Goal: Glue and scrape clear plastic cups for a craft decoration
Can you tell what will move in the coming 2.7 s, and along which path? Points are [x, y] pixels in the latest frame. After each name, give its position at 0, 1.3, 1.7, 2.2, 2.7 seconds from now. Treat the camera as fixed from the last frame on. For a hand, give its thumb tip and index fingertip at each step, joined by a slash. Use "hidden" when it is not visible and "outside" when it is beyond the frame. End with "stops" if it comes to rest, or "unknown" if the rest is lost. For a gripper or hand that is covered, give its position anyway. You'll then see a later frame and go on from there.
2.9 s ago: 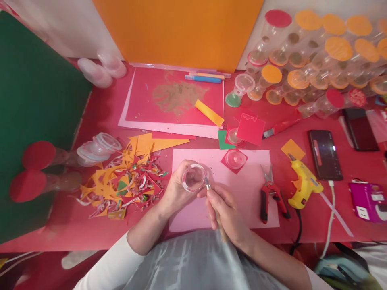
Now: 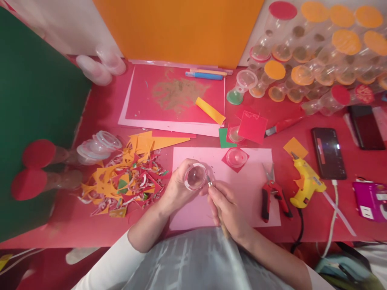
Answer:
left hand: [218, 184]/[203, 173] [212, 183]/[201, 174] [212, 183]/[205, 175] [214, 183]/[205, 176] [209, 180]/[199, 173]

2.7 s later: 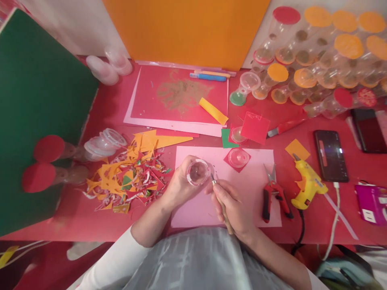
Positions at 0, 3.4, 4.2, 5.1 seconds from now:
left hand: [211, 178]/[202, 171] [210, 177]/[203, 170] [213, 181]/[207, 173] [211, 179]/[208, 175]

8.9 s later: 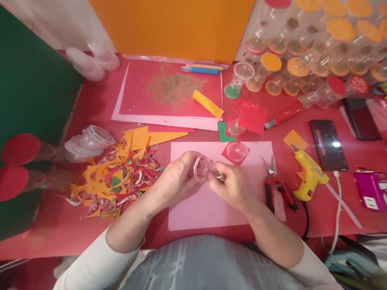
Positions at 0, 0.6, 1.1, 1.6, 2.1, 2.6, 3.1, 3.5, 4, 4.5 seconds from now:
wooden-handled craft knife: [219, 176] [229, 169] [223, 169] [225, 168] [224, 167] [224, 166] [220, 167] [219, 166] [224, 165] [222, 166]
right hand: [212, 178]/[217, 183] [209, 169]/[218, 183] [208, 172]/[216, 180] [207, 172]/[209, 176] [211, 172]/[216, 177] [207, 169]/[208, 175] [210, 170]/[216, 177] [208, 168]/[217, 177] [208, 168]/[211, 177] [210, 171]/[216, 177]

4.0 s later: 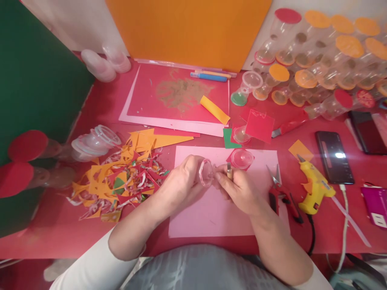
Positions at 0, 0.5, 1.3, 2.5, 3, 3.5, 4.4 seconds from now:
clear plastic hourglass-shaped cup piece: [206, 172] [209, 177] [203, 169] [193, 163] stops
wooden-handled craft knife: [230, 172] [228, 173] [234, 173] [220, 195] [218, 195] stops
left hand: [208, 178]/[206, 170] [204, 178]/[209, 170] [204, 176]/[201, 164] [203, 169]/[197, 159] stops
right hand: [213, 174]/[216, 184] [215, 177]/[220, 184] [212, 174]/[219, 182] [206, 177]/[204, 180] [205, 174]/[206, 181] stops

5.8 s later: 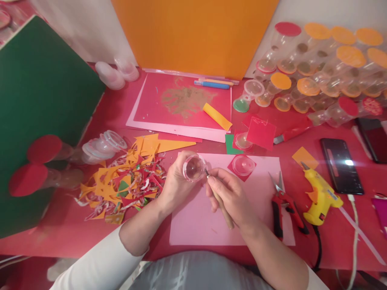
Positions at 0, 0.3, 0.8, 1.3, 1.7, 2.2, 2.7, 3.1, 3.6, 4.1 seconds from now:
left hand: [207, 173]/[196, 163] [207, 174]/[199, 166] [208, 174]/[199, 167] [207, 173]/[196, 163] [205, 173]/[199, 167] [208, 175]/[200, 169] [209, 175]/[200, 168] [207, 174]/[197, 165] [207, 174]/[201, 169] [210, 175]/[201, 170]

